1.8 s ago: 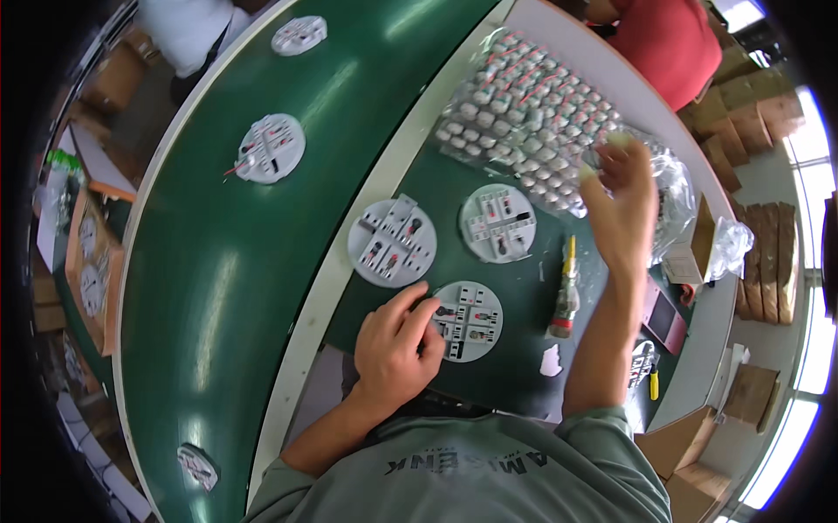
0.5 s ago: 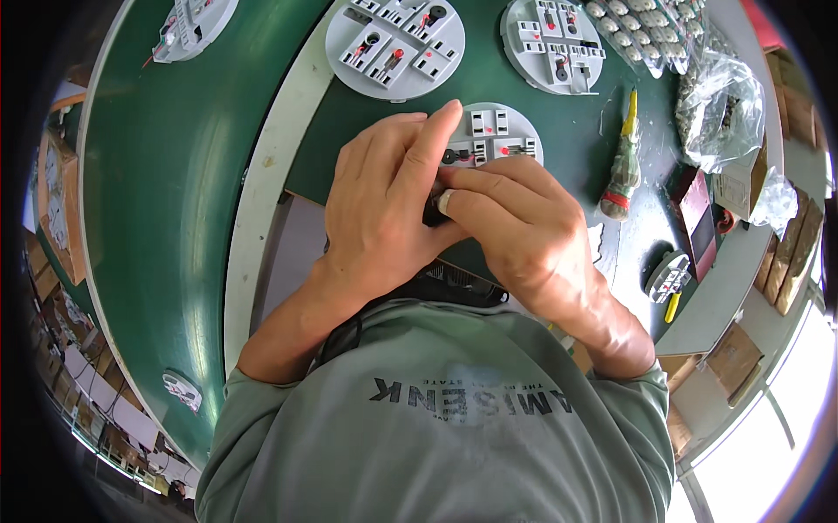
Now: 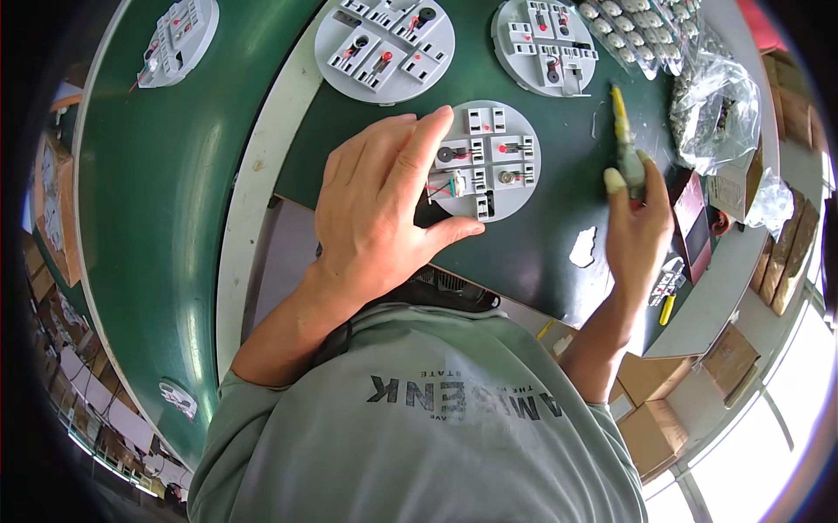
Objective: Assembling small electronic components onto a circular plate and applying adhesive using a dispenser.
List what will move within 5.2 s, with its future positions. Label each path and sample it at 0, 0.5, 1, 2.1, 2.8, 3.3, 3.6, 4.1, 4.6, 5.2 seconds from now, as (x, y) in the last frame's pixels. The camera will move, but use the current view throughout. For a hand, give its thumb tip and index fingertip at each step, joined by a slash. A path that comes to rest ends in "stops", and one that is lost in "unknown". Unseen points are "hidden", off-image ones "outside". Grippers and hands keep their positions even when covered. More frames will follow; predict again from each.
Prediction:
taped glue tube with yellow end: (628, 154) (517, 239) (607, 204) (612, 145) stops
small silver motor with wires: (449, 184) (449, 184) (449, 184) hidden hidden (465, 200) (455, 198) (449, 192) (452, 189) (452, 175)
left hand: (454, 224)/(448, 115) (462, 201)/(456, 99) (463, 206)/(460, 100) (486, 176)/(490, 161) (454, 220)/(477, 125) (458, 103)/(443, 168) (451, 90)/(432, 175) (448, 84)/(431, 175) (454, 87)/(436, 168) (463, 68)/(453, 155)
right hand: (617, 186)/(645, 160) (462, 219)/(477, 174) (532, 186)/(588, 154) (717, 142)/(720, 133) (690, 102)/(695, 97) (695, 112)/(700, 108) (701, 112)/(707, 111) (710, 114)/(717, 119) stops

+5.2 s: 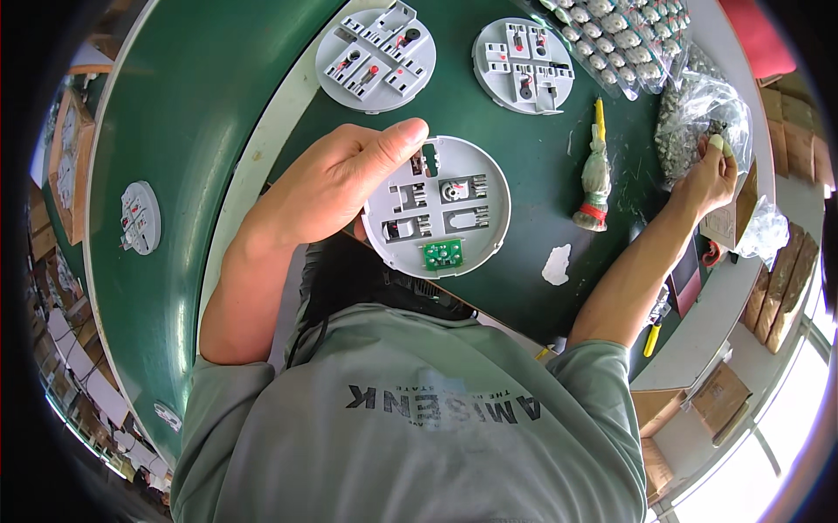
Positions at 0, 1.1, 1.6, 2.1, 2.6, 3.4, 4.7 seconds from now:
round gray plastic plate: (436, 207) (125, 125) (182, 114) stops
round gray plastic plate: hidden outside outside (489, 168) (497, 154) stops
small silver motor with wires: hidden hidden hidden hidden hidden (688, 65) (476, 182)
left hand: (417, 121)/(416, 200) (213, 46)/(180, 37) outside (437, 169)/(427, 154) (464, 219)/(482, 145) (467, 213)/(478, 142) (465, 202)/(481, 119)
right hand: (713, 138)/(718, 143) (704, 136)/(705, 135) (696, 136)/(697, 136) (692, 155)/(703, 152) (500, 214)/(504, 200) (683, 65)/(699, 59) (493, 205)/(492, 179)

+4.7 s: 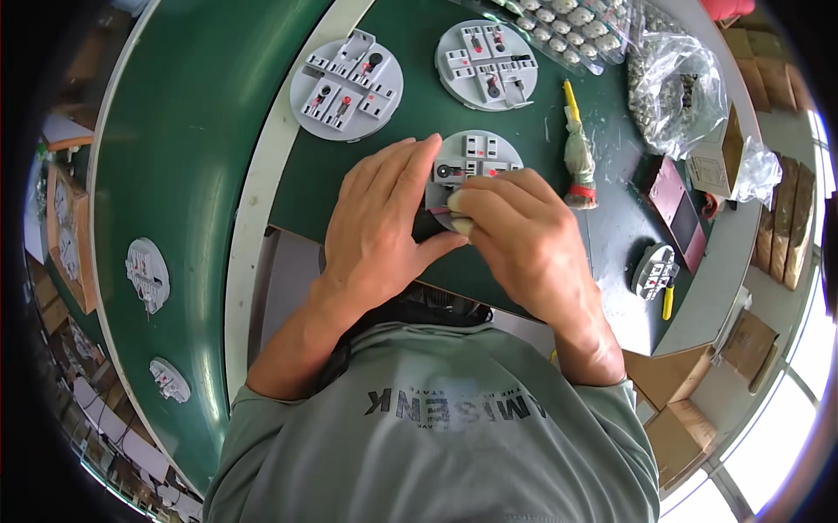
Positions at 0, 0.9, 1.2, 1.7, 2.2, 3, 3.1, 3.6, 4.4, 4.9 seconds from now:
round gray plastic plate: (474, 182) (474, 182) (474, 182) (474, 182) (474, 182) (474, 182) (474, 182) (474, 182) (457, 210) (455, 216)
taped glue tube with yellow end: (577, 152) (577, 152) (577, 152) (532, 205) (557, 188) (587, 166) stops
small silver motor with wires: (449, 207) (424, 191) (431, 183) (431, 183) (431, 183) (431, 183) (431, 183) (431, 183) (434, 239) (431, 244)
left hand: (447, 232)/(438, 137) (433, 212)/(424, 132) (442, 219)/(426, 128) (438, 224)/(420, 130) (438, 218)/(421, 126) (469, 196)/(475, 161) (474, 186)/(470, 165) (456, 216)/(441, 140) (409, 142)/(401, 212) (418, 149)/(408, 221)
right hand: (475, 227)/(464, 199) (442, 212)/(429, 192) (582, 166)/(611, 130) (463, 212)/(497, 158) (476, 193)/(511, 151) (603, 176)/(613, 159) (643, 165)/(644, 154) (656, 81)/(663, 71) (691, 80)/(688, 76) (700, 90)/(694, 81)

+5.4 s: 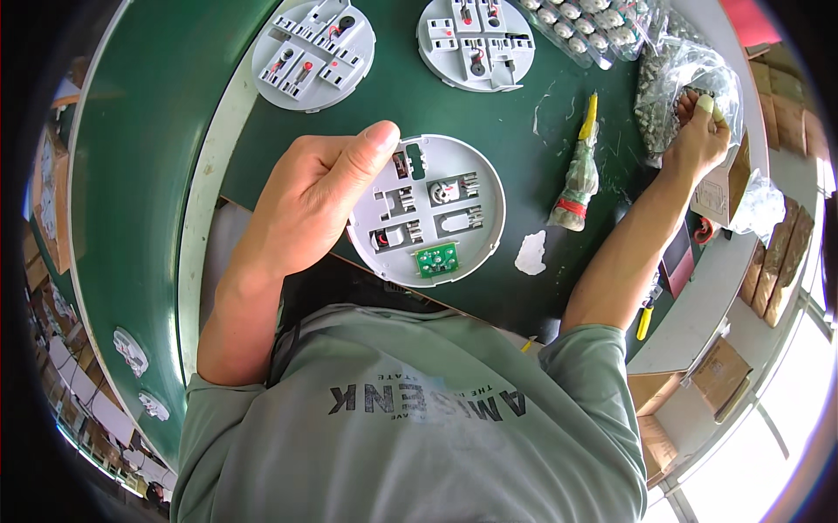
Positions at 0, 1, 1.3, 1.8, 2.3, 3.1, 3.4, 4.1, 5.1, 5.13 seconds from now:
round gray plastic plate: (426, 211) (427, 207) (429, 207) (429, 212) (430, 213) (129, 102) (128, 136) stops
round gray plastic plate: hidden hidden hidden hidden hidden (193, 15) (243, 10) (446, 158) (443, 143) (443, 143)
left hand: (384, 126)/(362, 206) (390, 114)/(395, 194) (392, 117)/(385, 200) (400, 114)/(388, 204) (404, 120)/(378, 206) (195, 60)/(166, 58) outside (388, 163)/(401, 145) (394, 180)/(416, 153) (394, 179)/(416, 151)
right hand: (704, 97)/(705, 105) (692, 95)/(697, 97) (695, 98)/(699, 98) (695, 98)/(698, 98) (695, 99)/(697, 98) (703, 107)/(702, 106) (687, 77)/(681, 84) (596, 154)/(614, 137) outside outside

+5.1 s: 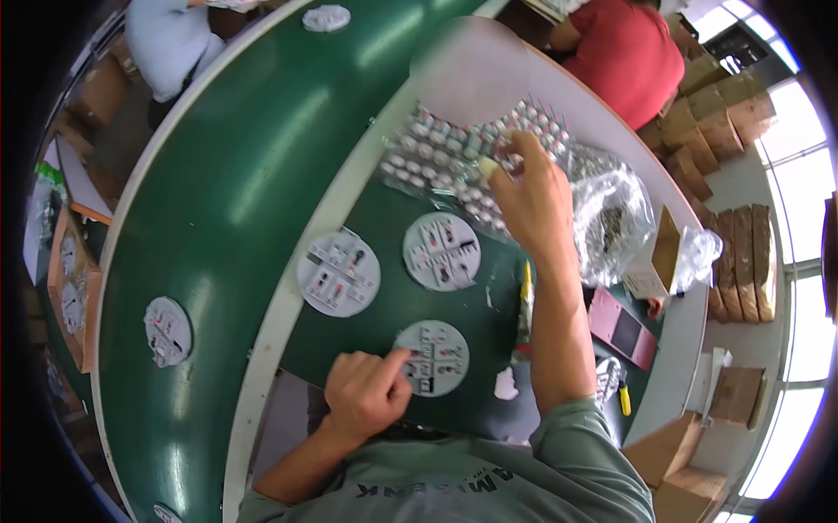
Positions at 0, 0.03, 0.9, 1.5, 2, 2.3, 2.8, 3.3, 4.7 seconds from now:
taped glue tube with yellow end: (525, 315) (525, 315) (525, 315) (525, 315) (525, 315) (525, 315) (525, 315) (525, 315) (446, 388)
small silver motor with wires: (499, 152) (493, 150) (381, 320) (381, 320) (356, 324) (465, 295) (475, 319) (385, 365) hidden
left hand: (392, 374)/(403, 354) (392, 372)/(403, 353) (391, 368)/(403, 350) (397, 368)/(412, 354) (393, 366)/(407, 354) (384, 363)/(399, 350) (382, 373)/(380, 323) (398, 380)/(392, 310) (406, 366)/(392, 302)
right hand: (494, 167)/(509, 136) (494, 166)/(509, 136) (501, 246)/(494, 223) (397, 313)/(397, 291) (372, 316)/(358, 295) (462, 298)/(468, 281) (496, 327)/(483, 311) (412, 373)/(400, 361) (406, 375)/(411, 357)

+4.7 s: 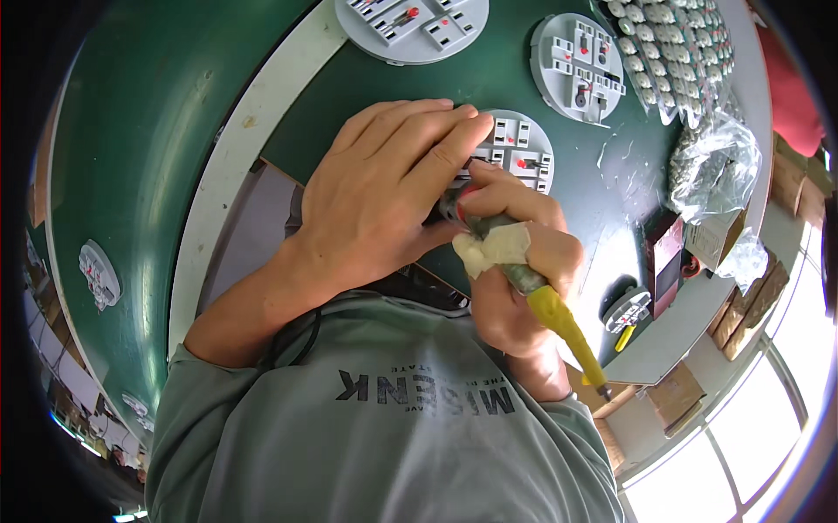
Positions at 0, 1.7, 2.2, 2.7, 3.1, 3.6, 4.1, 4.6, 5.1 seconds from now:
round gray plastic plate: (499, 165) (499, 165) (502, 147) (478, 161) (471, 161) (465, 166) (432, 135) outside outside
taped glue tube with yellow end: (525, 278) (613, 174) stops
small silver motor with wires: hidden (479, 150) (464, 166) (447, 185) (440, 186) (437, 192) (409, 169) hidden hidden
left hand: (459, 211)/(488, 114) (496, 169)/(518, 129) (471, 165)/(477, 116) (461, 80)/(458, 108) (452, 88)/(457, 105) (455, 94)/(462, 112) (404, 81)/(408, 63) unknown
right hand: (481, 243)/(511, 226) (691, 154)/(697, 148) (708, 160)/(714, 159) (719, 166)/(717, 163) (718, 167)/(718, 164) (718, 169)/(719, 170) (713, 168)/(717, 169) (708, 172)/(713, 172) (707, 167)/(710, 171)

